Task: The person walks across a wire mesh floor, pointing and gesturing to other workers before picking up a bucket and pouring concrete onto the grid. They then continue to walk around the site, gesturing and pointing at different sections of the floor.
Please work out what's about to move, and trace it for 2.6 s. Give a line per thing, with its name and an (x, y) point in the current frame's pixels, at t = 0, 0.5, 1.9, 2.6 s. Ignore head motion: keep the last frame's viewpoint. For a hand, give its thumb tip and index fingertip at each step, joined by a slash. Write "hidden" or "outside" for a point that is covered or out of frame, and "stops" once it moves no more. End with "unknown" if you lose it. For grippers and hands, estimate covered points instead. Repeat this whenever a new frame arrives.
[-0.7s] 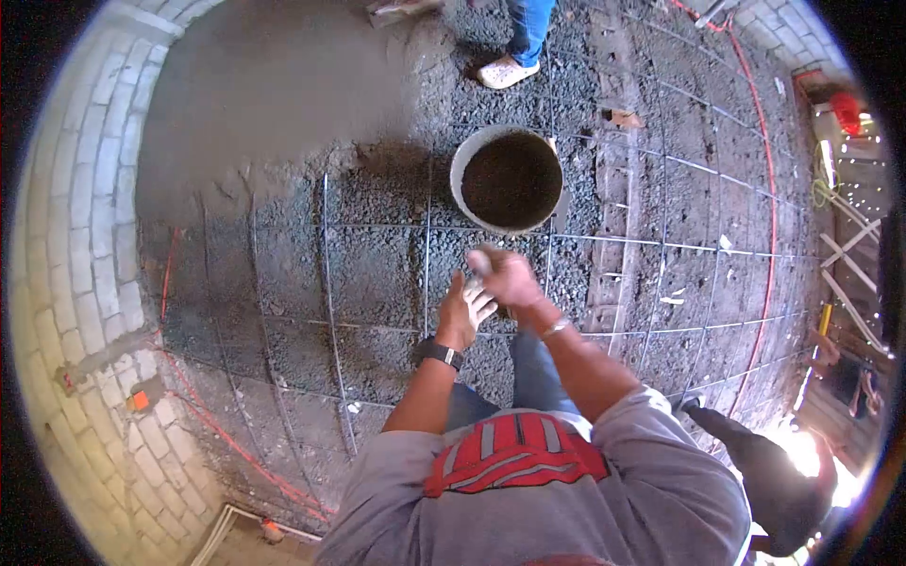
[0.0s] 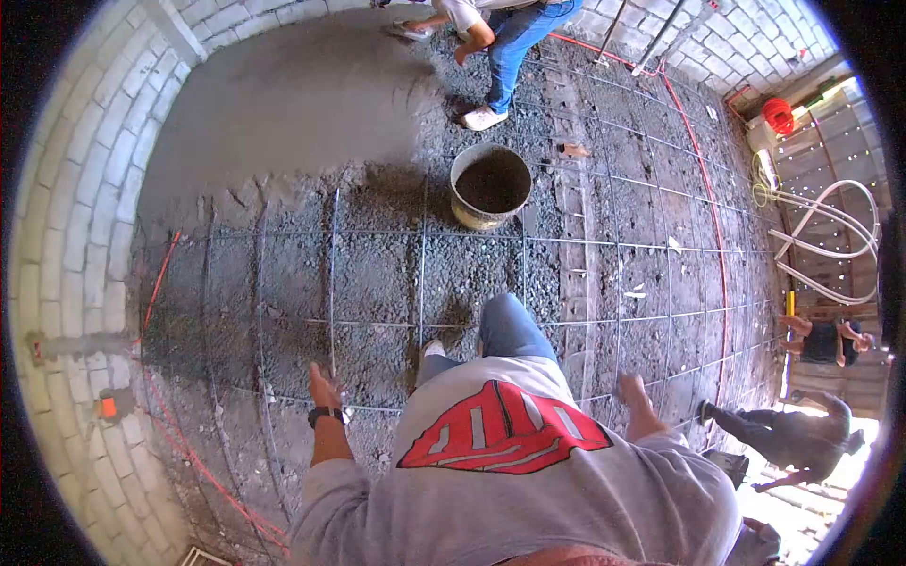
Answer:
left hand: (312, 365)/(325, 364) (349, 332)/(347, 349) (296, 316)/(305, 332) (296, 347)/(293, 346)
right hand: (616, 388)/(620, 383) (614, 284)/(604, 287) (566, 379)/(565, 388) (553, 377)/(551, 388)

